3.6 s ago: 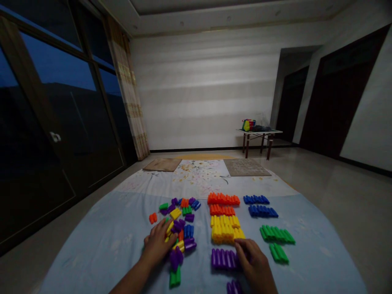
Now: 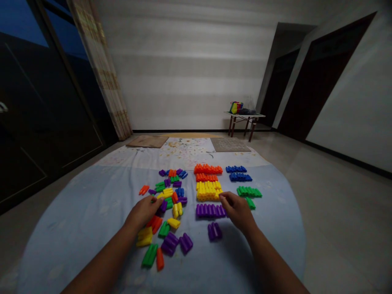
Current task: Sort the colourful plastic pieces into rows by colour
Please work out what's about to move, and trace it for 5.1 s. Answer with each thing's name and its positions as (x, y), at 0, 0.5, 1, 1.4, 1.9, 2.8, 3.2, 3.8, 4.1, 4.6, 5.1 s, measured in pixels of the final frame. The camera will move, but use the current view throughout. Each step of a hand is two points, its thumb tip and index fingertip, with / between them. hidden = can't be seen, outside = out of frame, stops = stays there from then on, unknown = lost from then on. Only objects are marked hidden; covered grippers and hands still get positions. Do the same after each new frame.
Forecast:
purple plastic block: (186, 243) (186, 243) (186, 243) (186, 243) (186, 243) (186, 243) (186, 243) (186, 243) (186, 243) (186, 244) (226, 208)
purple plastic block: (162, 207) (173, 201) (198, 211) (228, 219) (223, 228) stops
purple plastic block: (170, 244) (170, 244) (170, 244) (170, 244) (170, 244) (168, 240) (189, 227) (197, 232) (204, 233) stops
left hand: (164, 199)/(160, 204) (176, 201)/(170, 198) (197, 212)/(191, 203) (140, 199)/(141, 198) (130, 206)/(135, 203) stops
right hand: (221, 198)/(218, 199) (220, 202)/(218, 201) (204, 221)/(199, 204) (235, 229)/(223, 212) (231, 237)/(221, 221) (170, 242)/(170, 238) (191, 229)/(186, 228) (198, 242)/(193, 231) (205, 242)/(194, 228) (189, 252)/(179, 238) (222, 213)/(217, 203)

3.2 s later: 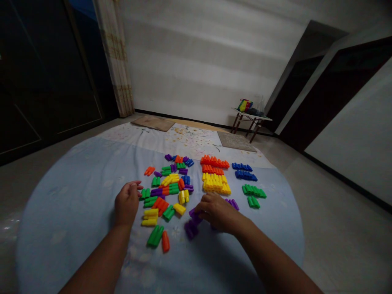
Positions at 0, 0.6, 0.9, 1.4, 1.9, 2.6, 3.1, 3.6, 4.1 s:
purple plastic block: (191, 229) (191, 229) (191, 229) (191, 231) (232, 202) hidden hidden hidden hidden
purple plastic block: (196, 215) (202, 221) (209, 223) stops
right hand: (199, 217)/(194, 215) (204, 231)/(199, 219) (211, 232)/(200, 217) (196, 239)/(186, 224) (229, 207)/(224, 197) (228, 205)/(223, 195) (189, 201)/(188, 196) (191, 201)/(185, 189) (191, 204)/(190, 194)

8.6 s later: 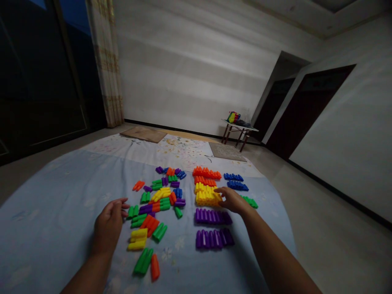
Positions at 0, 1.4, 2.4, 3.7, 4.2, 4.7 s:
yellow plastic block: (138, 238) (182, 225) (210, 183) hidden hidden hidden
green plastic block: (165, 204) (165, 204) (165, 204) (165, 204) (164, 210) (166, 212)
right hand: (222, 202)/(215, 191) (185, 231)/(179, 227) (213, 187)/(208, 178) (176, 207)/(170, 201) (165, 217)/(166, 210) (164, 224)/(166, 206)

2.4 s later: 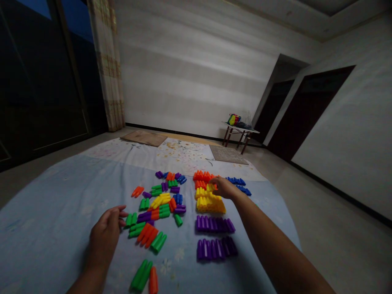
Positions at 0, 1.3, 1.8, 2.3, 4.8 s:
green plastic block: (164, 211) (164, 211) (164, 218) (166, 221) (251, 205)
right hand: (215, 193)/(209, 183) (177, 214)/(170, 208) (164, 226)/(166, 218) (164, 233)/(166, 214) (257, 204)/(255, 202)

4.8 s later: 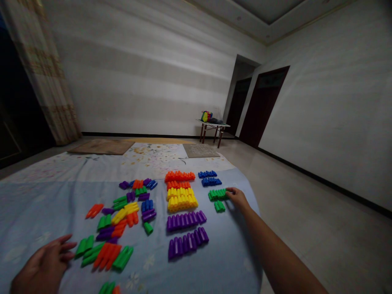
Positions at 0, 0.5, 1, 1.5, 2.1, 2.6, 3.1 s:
green plastic block: (107, 288) (107, 288) (107, 288) (116, 280) (126, 272) hidden hidden
green plastic block: (123, 258) (123, 258) (121, 263) (133, 241) stops
right hand: (227, 192)/(226, 190) (226, 195)/(224, 192) (116, 293)/(109, 283) (130, 272)/(123, 269) (127, 278)/(124, 260) (121, 269)/(126, 259) (120, 274)/(123, 267)

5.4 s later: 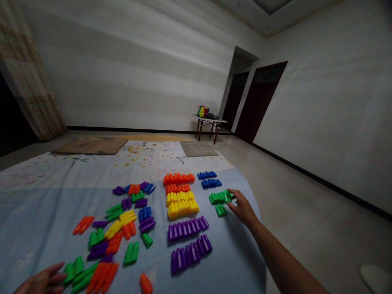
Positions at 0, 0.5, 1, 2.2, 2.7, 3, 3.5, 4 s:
green plastic block: (132, 253) (132, 253) (132, 253) (219, 197) (226, 194) (227, 197) stops
right hand: (228, 203)/(225, 191) (219, 200)/(215, 190) (203, 209)/(199, 199) (219, 203)/(210, 190) (229, 198)/(219, 189) (228, 196)/(219, 187) (161, 271)/(148, 259) (106, 289)/(102, 266)

